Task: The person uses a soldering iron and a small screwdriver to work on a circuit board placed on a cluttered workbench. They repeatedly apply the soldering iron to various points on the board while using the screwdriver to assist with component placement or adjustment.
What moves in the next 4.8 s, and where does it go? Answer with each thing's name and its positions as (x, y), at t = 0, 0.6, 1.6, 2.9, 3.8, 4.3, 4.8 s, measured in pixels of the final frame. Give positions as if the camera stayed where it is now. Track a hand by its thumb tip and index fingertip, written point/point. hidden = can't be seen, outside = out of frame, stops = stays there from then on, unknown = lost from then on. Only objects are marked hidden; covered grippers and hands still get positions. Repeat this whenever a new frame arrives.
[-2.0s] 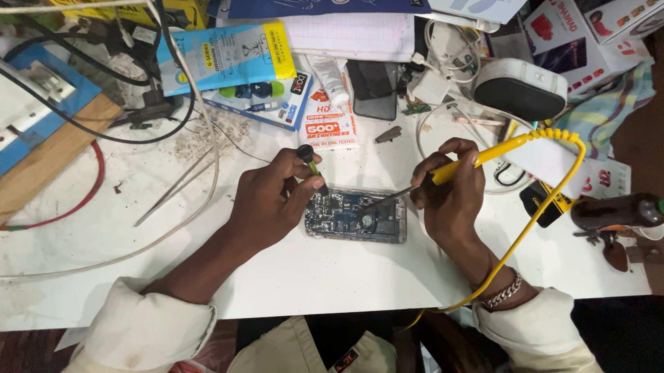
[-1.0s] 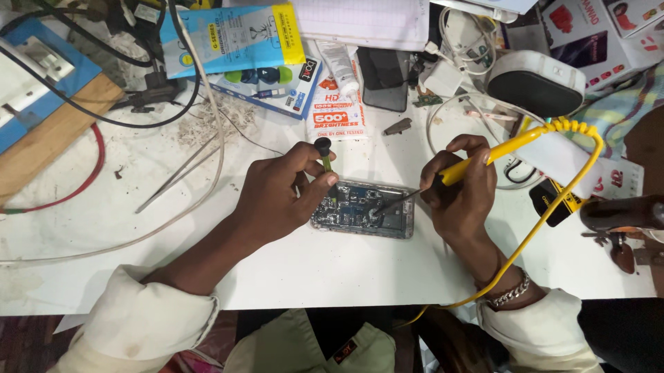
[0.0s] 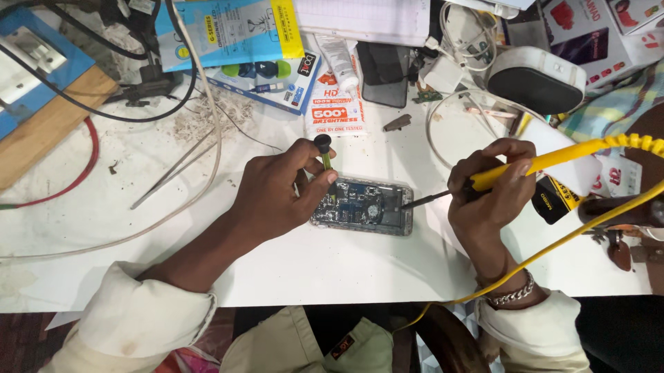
yellow soldering iron: (496, 176) (480, 179) (476, 181) (482, 179) (480, 177) (474, 180) (494, 164)
right hand: (526, 161)/(488, 155) (510, 166)/(477, 154) (502, 175)/(472, 159) (513, 177)/(476, 159) (510, 170)/(473, 160) (496, 174)/(466, 165) (537, 149)/(487, 151)

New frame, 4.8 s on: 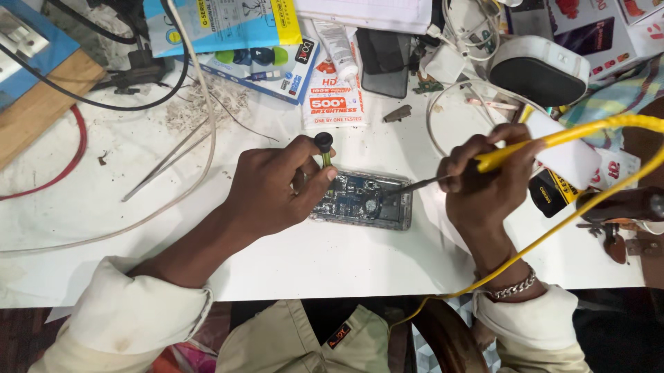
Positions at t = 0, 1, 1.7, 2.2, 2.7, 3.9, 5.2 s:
yellow soldering iron: (498, 160) (460, 166) (461, 164) (469, 156) (470, 156) (448, 130) (458, 133)
small black and green screwdriver: (327, 164) (324, 164) (316, 156) (310, 158) (308, 146) (297, 142) (305, 130)
left hand: (332, 173)/(323, 158) (327, 171)/(317, 161) (319, 148)/(305, 159) (298, 133)/(309, 150) (295, 128)/(305, 142) (283, 107)/(296, 125) (294, 101)/(314, 105)
right hand: (543, 145)/(491, 146) (483, 148)/(454, 149) (483, 151)/(456, 149) (496, 140)/(463, 140) (502, 139)/(465, 135) (478, 101)/(444, 114) (495, 101)/(458, 111)

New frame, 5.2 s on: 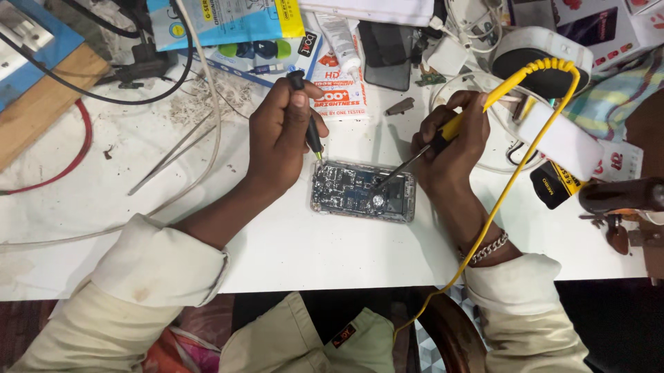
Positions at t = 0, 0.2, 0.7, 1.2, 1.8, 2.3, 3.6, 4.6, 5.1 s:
small black and green screwdriver: (309, 122) (308, 124) (307, 124) (305, 122) (291, 122) (285, 106) (304, 103) (309, 106) (308, 108)
left hand: (299, 94)/(318, 99) (298, 93)/(316, 97) (303, 93)/(313, 97) (305, 91)/(309, 101) (276, 84)/(300, 85) (260, 79)/(280, 68) (310, 102)/(302, 95) (320, 110)/(317, 97) (319, 110)/(314, 103)
right hand: (489, 93)/(454, 104) (493, 94)/(457, 103) (491, 94)/(458, 103) (491, 94)/(458, 104) (495, 98)/(463, 102) stops

